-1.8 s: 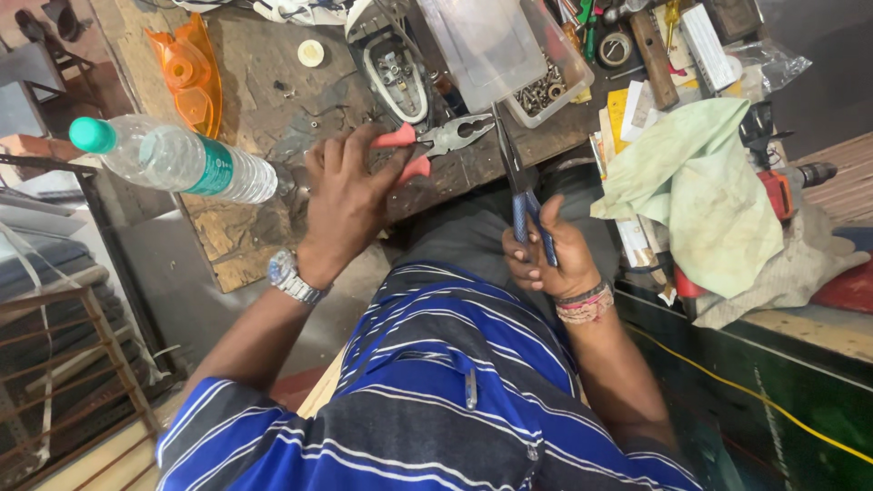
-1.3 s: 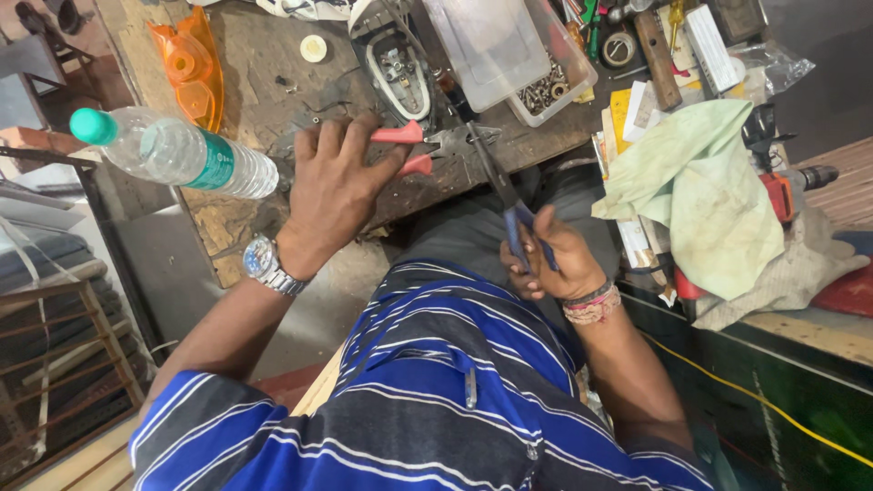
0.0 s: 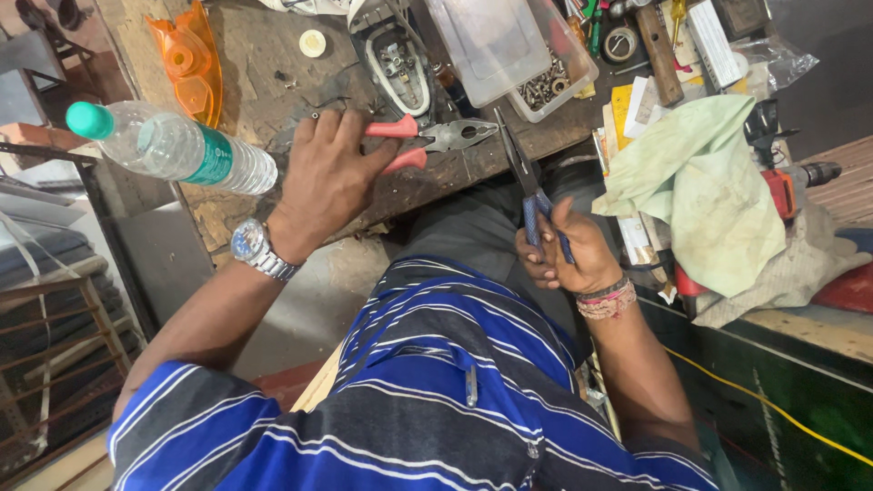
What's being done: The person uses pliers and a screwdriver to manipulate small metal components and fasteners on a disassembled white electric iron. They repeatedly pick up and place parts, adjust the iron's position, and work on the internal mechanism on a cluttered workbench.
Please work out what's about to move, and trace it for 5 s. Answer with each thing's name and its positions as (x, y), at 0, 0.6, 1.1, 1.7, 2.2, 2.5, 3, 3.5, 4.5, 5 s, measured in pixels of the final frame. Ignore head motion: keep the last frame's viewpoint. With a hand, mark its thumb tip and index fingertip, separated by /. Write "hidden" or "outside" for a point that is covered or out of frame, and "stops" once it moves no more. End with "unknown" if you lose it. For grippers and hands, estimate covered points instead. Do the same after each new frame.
red-handled combination pliers: (419, 139) (420, 145) (430, 143) (387, 140) (328, 131) stops
blue-handled needle-nose pliers: (529, 188) (523, 185) (525, 180) (528, 166) (477, 183) (488, 203) (533, 152) (496, 102) stops
small metal nut: (496, 110) (494, 110) hidden hidden hidden (446, 146) hidden hidden (437, 128) (438, 121)
left hand: (384, 163)/(395, 144) (384, 168)/(392, 151) (412, 178)/(414, 155) (376, 180)/(388, 154) (344, 169)/(319, 134) (422, 166)/(420, 147) (449, 151)/(444, 142) (444, 158)/(439, 145) (428, 139)/(424, 116) (427, 136)/(423, 115)
right hand: (571, 197)/(552, 238) (560, 201)/(544, 238) (564, 200)/(542, 241) (564, 192)/(540, 226) (501, 198)/(479, 219) (512, 225)/(493, 241) (525, 184)/(547, 180) (485, 156)/(490, 135) (440, 118)/(457, 117) (444, 116)/(461, 113)

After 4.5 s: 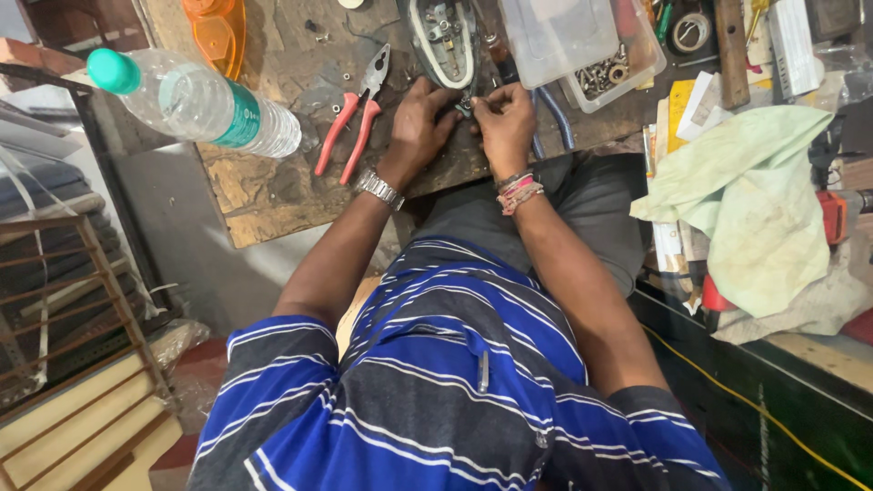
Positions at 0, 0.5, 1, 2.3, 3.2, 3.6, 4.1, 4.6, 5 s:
left hand: (456, 115)/(456, 91) (457, 113)/(455, 90) (459, 108)/(457, 89) (452, 103)/(456, 89) stops
right hand: (472, 95)/(490, 97) (476, 93)/(495, 93) (472, 90)/(492, 92) (467, 98)/(469, 91) stops

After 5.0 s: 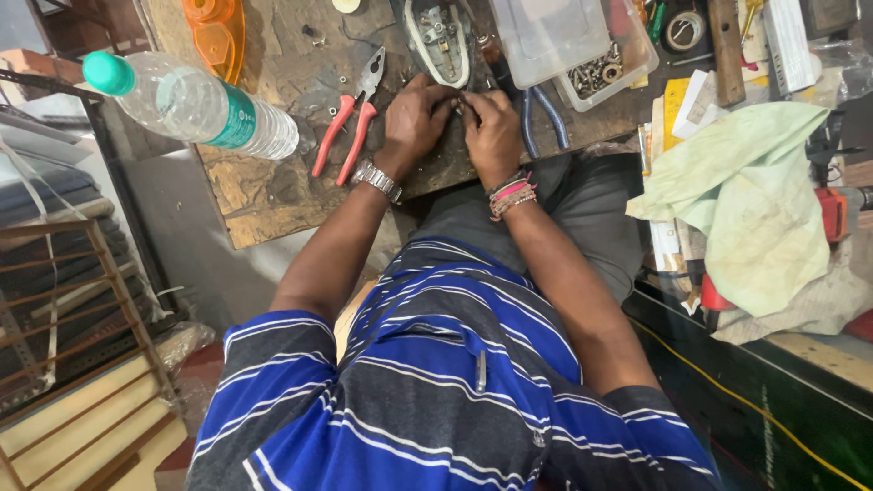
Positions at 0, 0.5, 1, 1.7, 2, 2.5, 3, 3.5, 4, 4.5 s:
red-handled combination pliers: (357, 105) (357, 105) (357, 105) (357, 105) (357, 105) (357, 105) (357, 105) (357, 105) (357, 105) (355, 85)
blue-handled needle-nose pliers: (531, 91) (531, 91) (531, 91) (531, 91) (531, 91) (530, 84) (544, 157) (501, 147) (510, 141) (547, 130)
small metal nut: hidden hidden hidden hidden hidden (450, 84) (461, 78) (481, 65) (490, 57) (526, 55)
left hand: (450, 103)/(455, 94) (467, 90)/(451, 86) (471, 93)/(437, 74) (449, 66)/(442, 71) (444, 69)/(442, 60) (446, 85)/(451, 87) (459, 79)/(466, 76) (473, 69)/(482, 62) (468, 71)/(465, 51) (364, 137)/(339, 110)
right hand: (465, 107)/(466, 93) (468, 103)/(464, 94) (466, 103)/(466, 94) (462, 77)/(463, 72) (479, 89)/(482, 78) (521, 143)/(538, 129) (532, 218)/(536, 209) (524, 213)/(487, 213) (542, 181)/(514, 226) (564, 168)/(540, 214)

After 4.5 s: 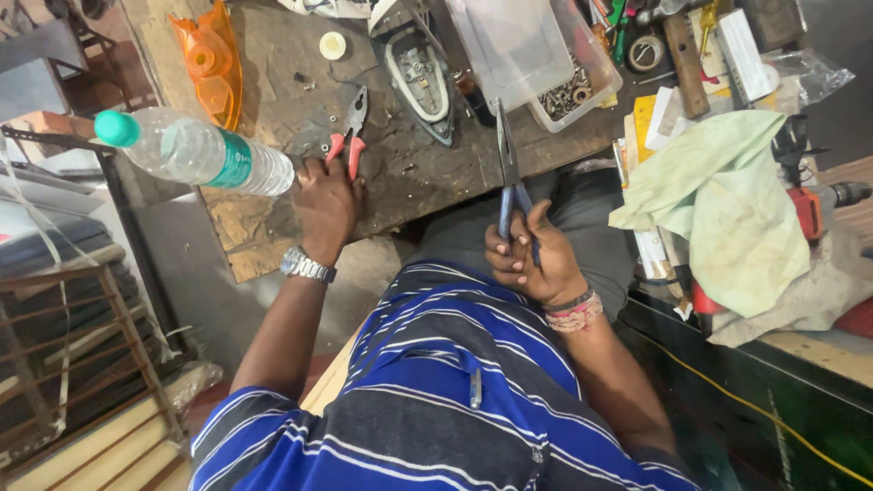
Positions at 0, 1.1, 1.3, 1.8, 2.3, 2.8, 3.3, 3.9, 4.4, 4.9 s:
red-handled combination pliers: (348, 140) (455, 173) (443, 163) (450, 171) (456, 186) (453, 182) (450, 183) (446, 185) (450, 189) (456, 191)
small metal nut: (499, 102) (504, 113) (499, 112) (497, 107) (497, 111) (492, 114) stops
left hand: (360, 183)/(335, 161) (440, 216)/(454, 199) (440, 211)/(430, 198) (434, 233)/(455, 201) (411, 260)/(455, 216) (402, 252)/(447, 217) (397, 251)/(440, 223) (417, 230)/(432, 227) (420, 219)/(445, 214) (425, 223)/(443, 234)
right hand: (545, 199)/(527, 244) (537, 223)/(526, 247) (524, 221)/(518, 242) (520, 216)/(511, 237) (535, 214)/(521, 242) (540, 216)/(524, 247) (545, 217)/(527, 248) (543, 220)/(528, 250) (544, 220)/(528, 254) (531, 230)/(516, 252)

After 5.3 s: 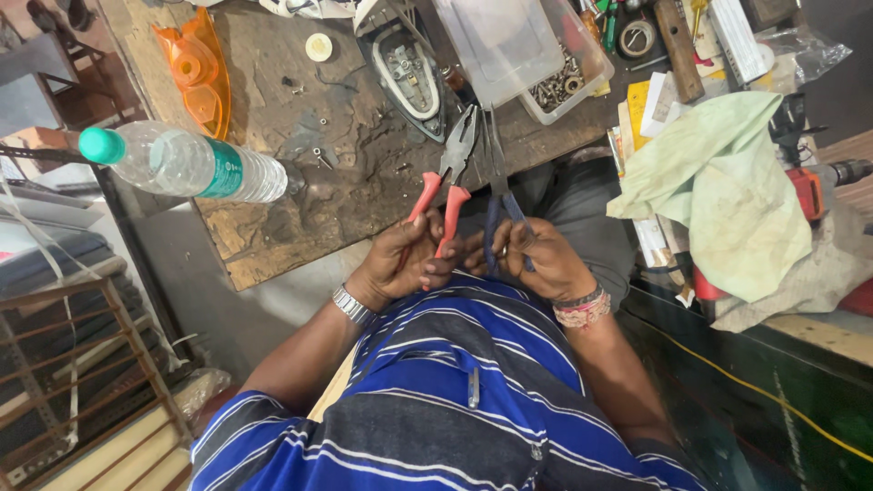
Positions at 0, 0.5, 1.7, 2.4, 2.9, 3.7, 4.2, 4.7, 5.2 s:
red-handled combination pliers: (447, 184) (452, 189) (447, 191) (370, 163) (358, 129) stops
blue-handled needle-nose pliers: (499, 184) (503, 185) (489, 199) (538, 157) (524, 126) stops
small metal nut: (476, 106) (482, 113) hidden (461, 141) (461, 141) hidden hidden (457, 140) (450, 136)
left hand: (418, 217)/(438, 229) (425, 228)/(439, 234) (432, 216)/(450, 217) (372, 213)/(359, 173) (379, 167)/(355, 135) (431, 139)/(429, 129) (435, 138)/(433, 124) stops
right hand: (524, 229)/(497, 250) (528, 217)/(511, 247) (509, 230)/(485, 243) (531, 197)/(556, 186) (476, 162)/(481, 153) (457, 142)/(455, 133) (458, 142)/(456, 131) (459, 136)/(464, 128) (450, 134)/(468, 125)

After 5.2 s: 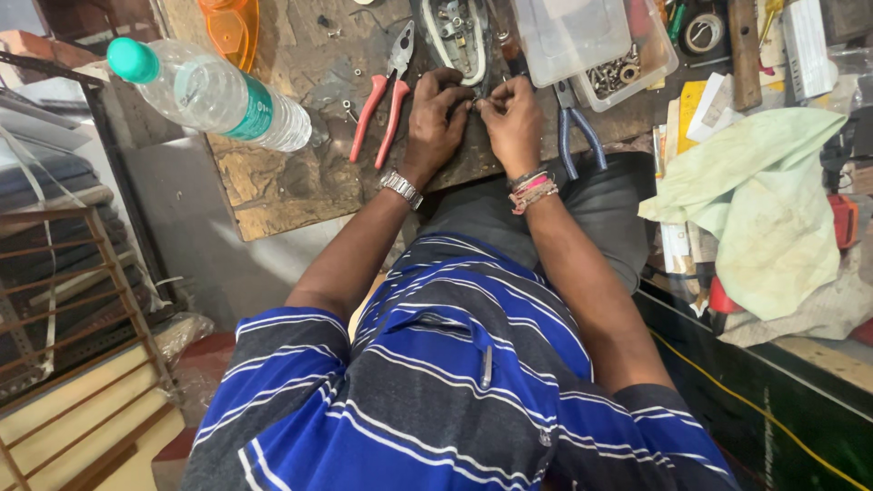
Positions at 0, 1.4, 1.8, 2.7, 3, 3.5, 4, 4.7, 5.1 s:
right hand: (479, 101)/(499, 94) (477, 105)/(482, 93) (475, 105)/(481, 97) (481, 100)/(485, 93) stops

